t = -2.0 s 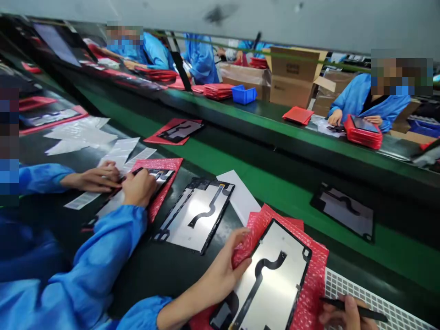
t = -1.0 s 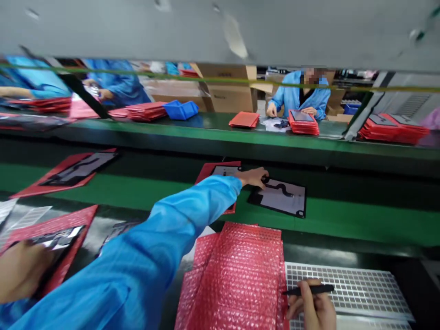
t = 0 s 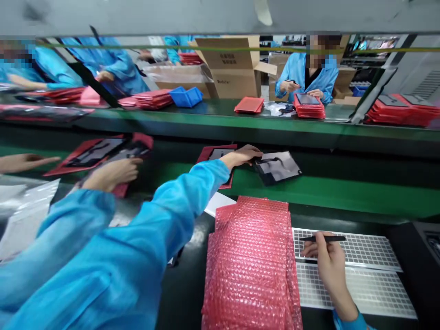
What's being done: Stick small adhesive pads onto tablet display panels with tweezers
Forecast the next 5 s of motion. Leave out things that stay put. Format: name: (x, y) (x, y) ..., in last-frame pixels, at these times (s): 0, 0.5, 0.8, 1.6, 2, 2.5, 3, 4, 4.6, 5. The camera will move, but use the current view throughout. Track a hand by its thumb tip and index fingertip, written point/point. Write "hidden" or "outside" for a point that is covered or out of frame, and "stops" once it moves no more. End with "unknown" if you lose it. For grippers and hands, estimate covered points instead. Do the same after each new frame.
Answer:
black tweezers: (323, 238) (317, 237) (313, 235) (314, 234) (315, 233) (319, 231) (302, 235) (323, 252) (321, 274) (317, 274)
tablet display panel: (277, 167) (255, 259) (256, 262) (258, 257) (259, 256) (259, 257) (257, 261) (254, 260) (251, 265) (253, 265)
left hand: (267, 153)/(264, 155) (236, 279)/(237, 256) (237, 272)/(237, 258) (297, 297)/(298, 267) (292, 290)/(297, 269) (298, 309)/(298, 269) (282, 298)/(282, 261) (281, 286)/(279, 248) (293, 329)/(294, 292) (293, 326)/(294, 293)
right hand: (317, 232)/(314, 236) (310, 233)/(308, 236) (304, 232)/(304, 235) (305, 232)/(306, 236) (306, 229)/(308, 235) (312, 226)/(312, 234) (295, 230)/(295, 237) (318, 248)/(314, 251) (310, 272)/(307, 275) (304, 275)/(302, 276)

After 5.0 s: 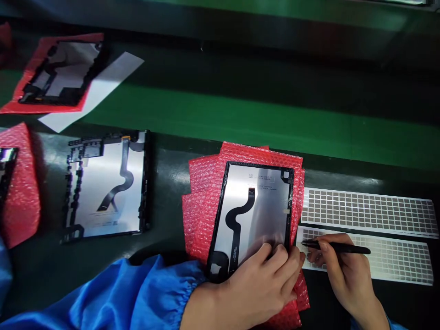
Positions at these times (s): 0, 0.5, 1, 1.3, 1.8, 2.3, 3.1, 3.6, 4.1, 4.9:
black tweezers: (337, 247) (339, 242) (276, 193) (260, 183) (257, 183) (275, 187) (376, 208) (384, 215) (392, 212) (342, 204)
tablet display panel: (252, 222) (252, 222) (243, 213) (225, 199) (217, 193) (220, 201) (266, 142) (140, 79) stops
tablet display panel: hidden hidden hidden hidden hidden hidden (436, 120) (436, 120) (431, 121) (227, 304)
red bubble wrap sleeve: (254, 225) (254, 225) (254, 225) (254, 225) (254, 225) (254, 225) (261, 140) (135, 81) stops
left hand: (300, 290)/(301, 256) (297, 288)/(302, 256) (266, 280)/(261, 235) (249, 254)/(266, 224) (245, 248)/(261, 221) (245, 243)/(237, 231) (247, 120)/(241, 116) (323, 94)/(317, 86) (371, 88)/(361, 86) (265, 185)/(253, 191)
right hand: (319, 244)/(315, 245) (324, 236)/(318, 241) (261, 186)/(265, 197) (246, 176)/(250, 187) (244, 178)/(246, 190) (262, 175)/(267, 188) (378, 200)/(356, 199) (389, 209)/(363, 205) (396, 205)/(369, 201) (337, 203)/(326, 199)

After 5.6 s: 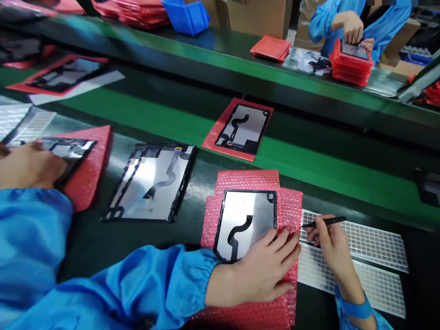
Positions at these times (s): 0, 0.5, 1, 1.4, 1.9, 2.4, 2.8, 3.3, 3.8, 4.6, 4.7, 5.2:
black tweezers: (323, 222) (330, 222) (295, 212) (295, 212) (302, 210) (334, 248) (331, 248) (323, 259) (321, 255) (245, 201) (249, 203) (251, 204)
tablet display panel: (246, 231) (248, 229) (248, 235) (247, 235) (246, 236) (243, 233) (239, 238) (241, 239) (243, 239) (256, 231) (260, 229) (260, 229)
left hand: (298, 287)/(300, 247) (295, 293)/(299, 251) (275, 271)/(275, 237) (275, 268)/(275, 234) (275, 266)/(274, 229) (290, 291)/(293, 257) (292, 305)/(295, 265) (289, 301)/(292, 272) (287, 301)/(291, 274) (246, 267)/(256, 237) (249, 267)/(257, 240) (248, 258)/(253, 249)
right hand: (316, 218)/(315, 221) (326, 214)/(322, 219) (289, 207)/(289, 214) (289, 208)/(288, 214) (299, 205)/(297, 211) (323, 243)/(321, 243) (319, 244)/(315, 247) (310, 257)/(307, 257) (313, 250)/(309, 256) (234, 195)/(241, 204) (236, 198)/(244, 206) (237, 200)/(247, 210)

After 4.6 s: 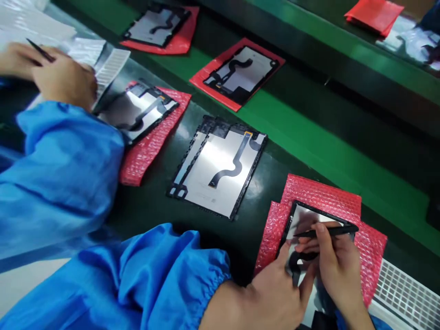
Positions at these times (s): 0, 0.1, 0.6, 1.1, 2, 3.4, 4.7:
black tweezers: (327, 232) (326, 233) (325, 233) (325, 231) (382, 290) outside (403, 290)
tablet display panel: (313, 257) (314, 255) (311, 251) (313, 254) (330, 280) (294, 105) (294, 105)
tablet display panel: outside outside outside outside outside (405, 186) (316, 270)
red bubble wrap sleeve: (313, 247) (313, 247) (313, 247) (313, 247) (310, 261) (290, 115) (290, 115)
left hand: (300, 297)/(313, 266) (302, 297)/(313, 268) (304, 288)/(306, 276) (299, 289)/(306, 270) (303, 232)/(290, 200) (367, 163)/(354, 156) outside
right hand: (316, 222)/(312, 228) (314, 223)/(311, 229) (312, 224)/(310, 232) (312, 220)/(309, 228) (384, 285)/(367, 273) outside/(360, 316) (398, 284)/(380, 272)

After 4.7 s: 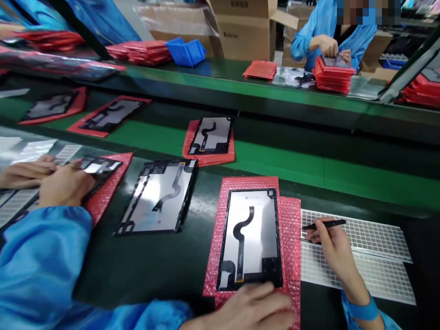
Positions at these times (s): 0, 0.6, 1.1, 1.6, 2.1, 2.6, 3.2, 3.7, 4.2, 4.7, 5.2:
black tweezers: (324, 225) (324, 224) (308, 212) (294, 206) (294, 206) (331, 242) (325, 258) (324, 256) (325, 236) (249, 200) (249, 200)
tablet display panel: (250, 238) (249, 230) (245, 232) (247, 231) (249, 231) (250, 228) (251, 233) (249, 233) (245, 229) (242, 222) (240, 218)
left hand: outside/(300, 304) (295, 289)/(296, 256) (284, 295)/(283, 257) (281, 269)/(278, 230) (280, 268)/(276, 225) (285, 264)/(283, 231) (295, 310)/(297, 268) (294, 309)/(298, 268) (287, 306)/(296, 283) (255, 268)/(258, 236) (254, 257)/(259, 238)
right hand: (315, 221)/(314, 223) (313, 220)/(313, 225) (303, 208)/(302, 215) (286, 201)/(288, 209) (285, 201)/(287, 208) (321, 237)/(318, 240) (313, 257)/(309, 258) (312, 254)/(309, 259) (315, 229)/(314, 239) (238, 196)/(245, 205) (238, 196)/(245, 206)

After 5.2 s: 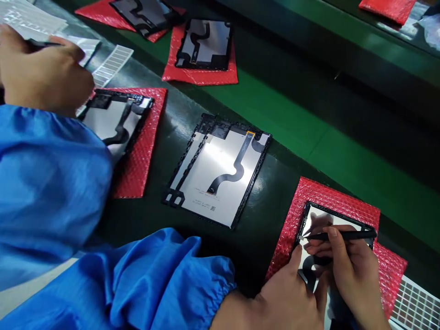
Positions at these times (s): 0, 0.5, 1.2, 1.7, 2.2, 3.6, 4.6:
black tweezers: (340, 236) (339, 234) (437, 320) (409, 301) (318, 254) (371, 310) outside
tablet display panel: (331, 266) (333, 264) outside (418, 208) outside outside outside
tablet display panel: (220, 172) (220, 172) (220, 172) (220, 172) (220, 172) (248, 185) (309, 303)
red bubble wrap sleeve: (327, 257) (327, 257) (332, 296) (380, 182) (419, 153) outside outside
left hand: (315, 300)/(323, 275) (311, 299)/(320, 271) (289, 256)/(282, 266) (376, 161)/(369, 136) (430, 130)/(416, 118) (238, 166)/(234, 156) (365, 327)/(359, 312)
right hand: (329, 226)/(322, 232) (326, 226)/(320, 229) (435, 314)/(410, 296) (421, 310)/(385, 283) (299, 273)/(308, 267) (349, 313)/(350, 301) outside/(422, 312)

